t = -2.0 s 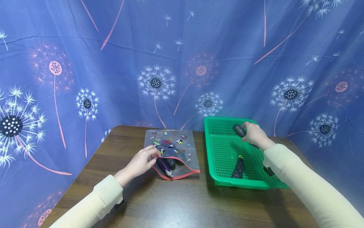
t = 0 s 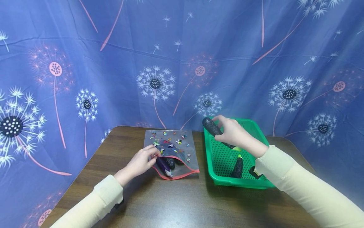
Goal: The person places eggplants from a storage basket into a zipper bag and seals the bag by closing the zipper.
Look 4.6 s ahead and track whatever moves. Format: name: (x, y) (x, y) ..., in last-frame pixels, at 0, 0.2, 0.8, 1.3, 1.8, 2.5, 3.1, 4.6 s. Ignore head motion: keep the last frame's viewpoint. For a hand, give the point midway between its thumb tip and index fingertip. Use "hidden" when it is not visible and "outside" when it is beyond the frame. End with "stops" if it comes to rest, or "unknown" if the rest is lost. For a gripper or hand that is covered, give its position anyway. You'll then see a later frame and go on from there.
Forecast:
dark eggplant with green stem: (219, 134) (213, 135) (193, 147) (183, 160) (177, 169) (171, 177) (169, 174) (171, 177)
right hand: (218, 129) (212, 131) (193, 145) (183, 157) (177, 168) (171, 176) (168, 174) (176, 178)

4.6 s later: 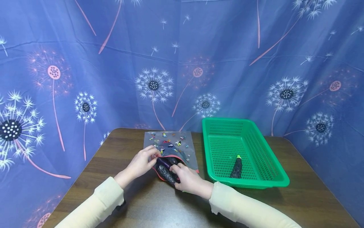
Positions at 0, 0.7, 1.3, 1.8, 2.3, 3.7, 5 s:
dark eggplant with green stem: (171, 178) (171, 179) (171, 178) (169, 177) (166, 174) (164, 171) (163, 172)
right hand: (175, 179) (178, 184) (178, 184) (176, 182) (173, 179) (168, 175) (173, 183)

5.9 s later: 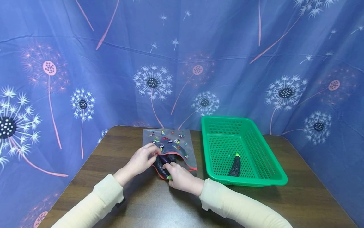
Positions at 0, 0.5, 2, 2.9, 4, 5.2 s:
right hand: (169, 177) (167, 173) (165, 173) (181, 170) (221, 159) (238, 171)

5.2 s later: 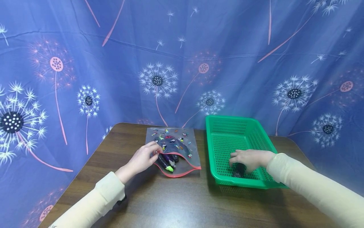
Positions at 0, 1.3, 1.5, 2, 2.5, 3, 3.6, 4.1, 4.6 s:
dark eggplant with green stem: (239, 168) (239, 167) (238, 167) (239, 164) (239, 154) (236, 144) (229, 138) (219, 135) (204, 137)
right hand: (243, 172) (244, 173) (244, 172) (244, 167) (244, 157) (241, 146) (234, 140) (222, 137) (208, 139)

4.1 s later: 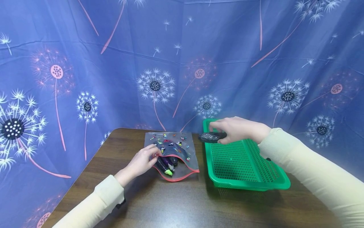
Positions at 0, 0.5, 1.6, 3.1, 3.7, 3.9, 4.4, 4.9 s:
dark eggplant with green stem: (215, 137) (201, 139) (180, 149) (172, 166) (169, 169) (169, 170) (168, 173) (166, 172)
right hand: (219, 139) (205, 141) (184, 151) (175, 169) (172, 173) (172, 174) (170, 176) (165, 172)

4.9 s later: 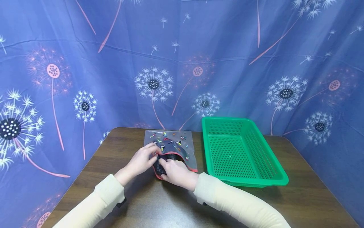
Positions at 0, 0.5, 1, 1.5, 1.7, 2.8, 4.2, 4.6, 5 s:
right hand: (163, 171) (163, 169) (167, 174) (173, 180) (173, 181) (171, 177) (169, 173) (172, 177) (172, 179)

